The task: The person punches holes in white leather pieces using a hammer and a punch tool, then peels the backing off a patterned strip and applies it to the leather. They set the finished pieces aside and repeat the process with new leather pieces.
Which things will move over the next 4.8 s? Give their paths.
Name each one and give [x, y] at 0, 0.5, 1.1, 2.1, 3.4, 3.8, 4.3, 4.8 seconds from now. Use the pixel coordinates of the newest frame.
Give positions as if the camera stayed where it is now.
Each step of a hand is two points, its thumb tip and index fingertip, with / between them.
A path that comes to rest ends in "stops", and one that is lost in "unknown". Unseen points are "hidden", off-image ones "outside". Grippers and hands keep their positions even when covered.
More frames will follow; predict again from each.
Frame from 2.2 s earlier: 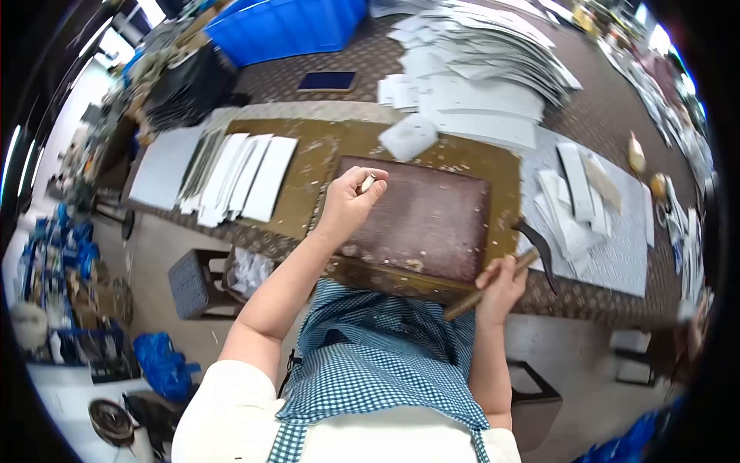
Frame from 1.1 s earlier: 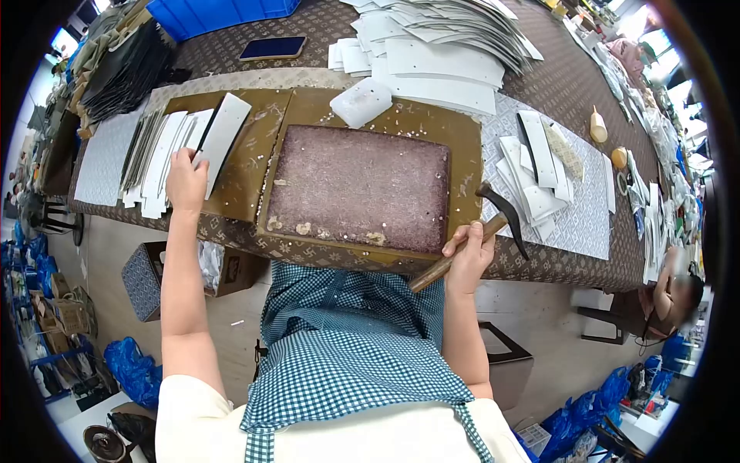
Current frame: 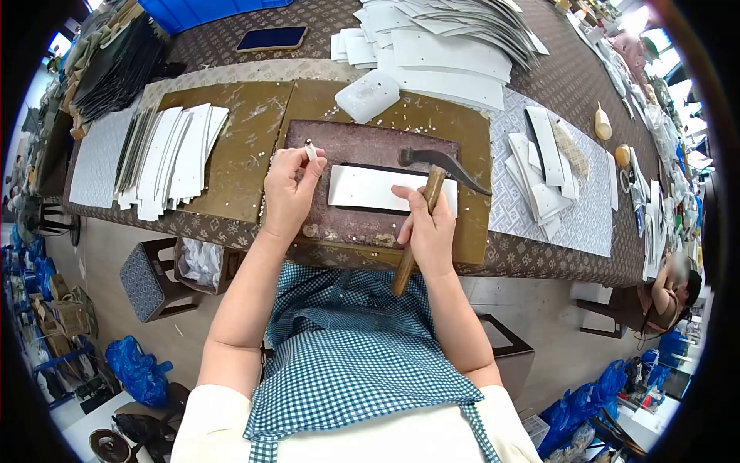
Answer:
wooden-handled hammer: [431, 193] [432, 195] [551, 85] [428, 185] [451, 147] [404, 179] [437, 195] [479, 212]
white-wrapped hole punch: [311, 152] [341, 157] [352, 158] [355, 158] [349, 182] [351, 183] [356, 182] [345, 169]
white leather strip with black edges: [391, 190] [393, 192] [387, 193] [371, 195] [383, 196] [372, 198] [366, 196] [396, 193]
left hand: [319, 159]/[315, 156] [350, 164]/[348, 161] [358, 166]/[355, 161] [359, 169]/[358, 160] [355, 193]/[352, 187] [356, 194]/[347, 189] [355, 192]/[348, 188] [356, 182]/[343, 183]
right hand: [418, 189]/[414, 195] [416, 192]/[415, 198] [494, 112]/[480, 110] [413, 180]/[413, 187] [415, 173]/[422, 169] [390, 199]/[410, 197] [422, 205]/[433, 199] [470, 201]/[465, 201]

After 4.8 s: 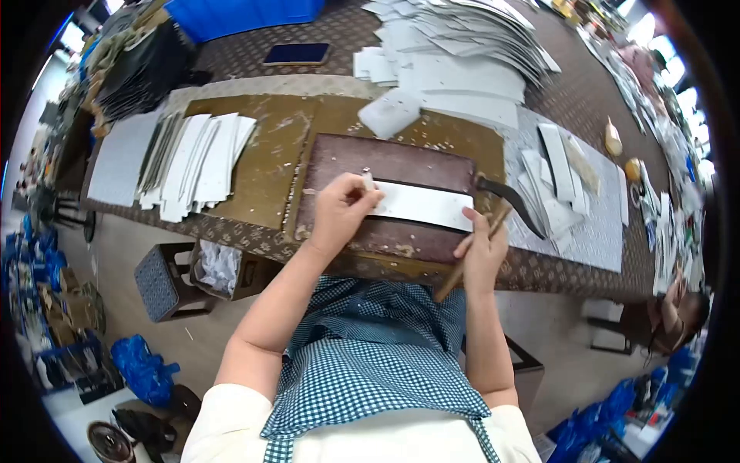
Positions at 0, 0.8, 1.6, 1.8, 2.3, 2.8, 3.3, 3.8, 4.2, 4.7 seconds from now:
wooden-handled hammer: [493, 225] [494, 223] [522, 202] [590, 172] [531, 223] [490, 239] stops
white-wrapped hole punch: [369, 182] [458, 181] [469, 191] [468, 187] [465, 187] [458, 183] [450, 196] [453, 203] [459, 204] [462, 209]
left hand: [379, 195]/[367, 195] [462, 194]/[463, 185] [467, 198]/[465, 194] [468, 197]/[464, 194] [465, 198]/[464, 194] [462, 195]/[456, 192] [454, 207]/[456, 202] [457, 215]/[460, 207] [462, 216]/[462, 209] [465, 220]/[457, 214]
right hand: [485, 214]/[480, 215] [485, 216]/[479, 219] [511, 206]/[521, 207] [567, 182]/[569, 188] [520, 221]/[515, 231] [484, 232]/[480, 230] [486, 232]/[479, 237] [487, 233]/[482, 235] stops

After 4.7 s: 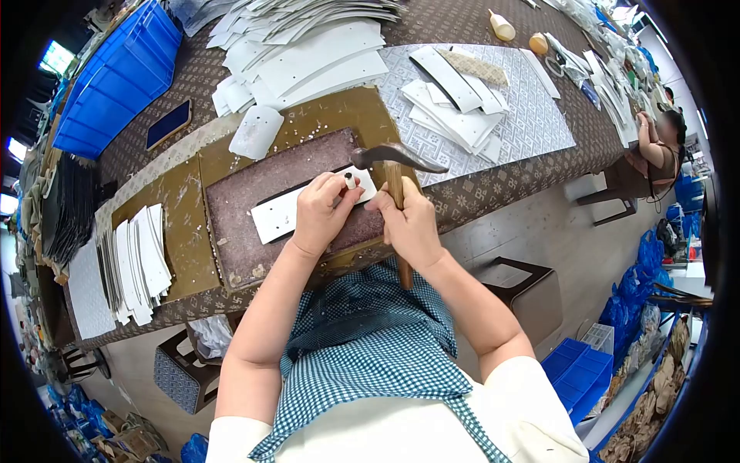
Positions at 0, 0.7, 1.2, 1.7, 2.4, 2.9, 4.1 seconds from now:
wooden-handled hammer: [395, 191] [521, 51] [409, 177] [389, 188] [396, 185] [423, 178] [422, 175]
white-wrapped hole punch: [349, 182] [356, 180] [354, 180] [349, 175] [280, 215] [292, 244] [293, 183]
white leather strip with black edges: [314, 204] [310, 204] [311, 205] [311, 205] [320, 207] [324, 214] [323, 165]
left hand: [358, 190]/[347, 190] [359, 189]/[350, 187] [358, 193]/[347, 189] [356, 187]/[346, 184] [288, 226]/[283, 201] [307, 254]/[283, 218] [318, 191]/[305, 186]
right hand: [382, 191]/[384, 192] [452, 99]/[446, 98] [391, 180]/[390, 190] [374, 184]/[375, 189] [385, 181]/[379, 187] [411, 174]/[405, 177] [409, 174]/[405, 177]

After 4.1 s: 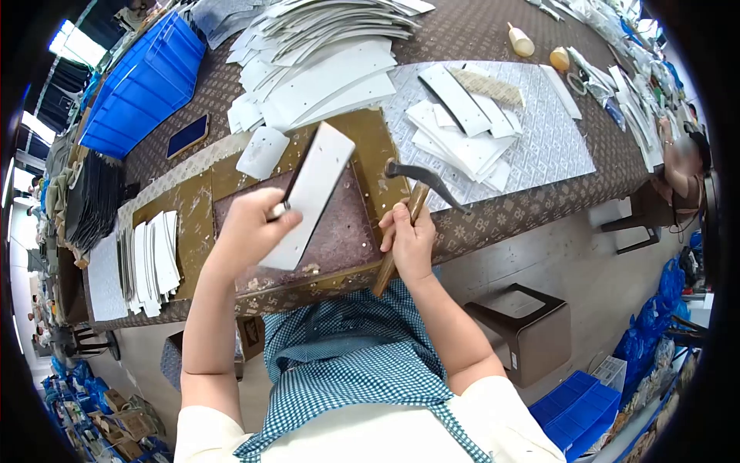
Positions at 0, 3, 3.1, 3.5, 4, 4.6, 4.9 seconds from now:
wooden-handled hammer: [414, 205] hidden [409, 199] [403, 202] [403, 201] [398, 206] [345, 210]
white-wrapped hole punch: [277, 211] [152, 253] [154, 251] [140, 256] [182, 236] [268, 217] [251, 225]
white leather strip with black edges: [308, 194] [131, 279] stops
stack of white leather strips: [149, 262] [184, 251] stops
white leather strip with patterned side: hidden [147, 236] [149, 237] [140, 229] [226, 228] [298, 230] [292, 230]
left hand: [300, 220]/[290, 213] [152, 249]/[149, 246] [154, 247]/[151, 245] [142, 249]/[146, 257] [200, 235]/[205, 230] [272, 220]/[268, 212] [273, 223]/[267, 213]

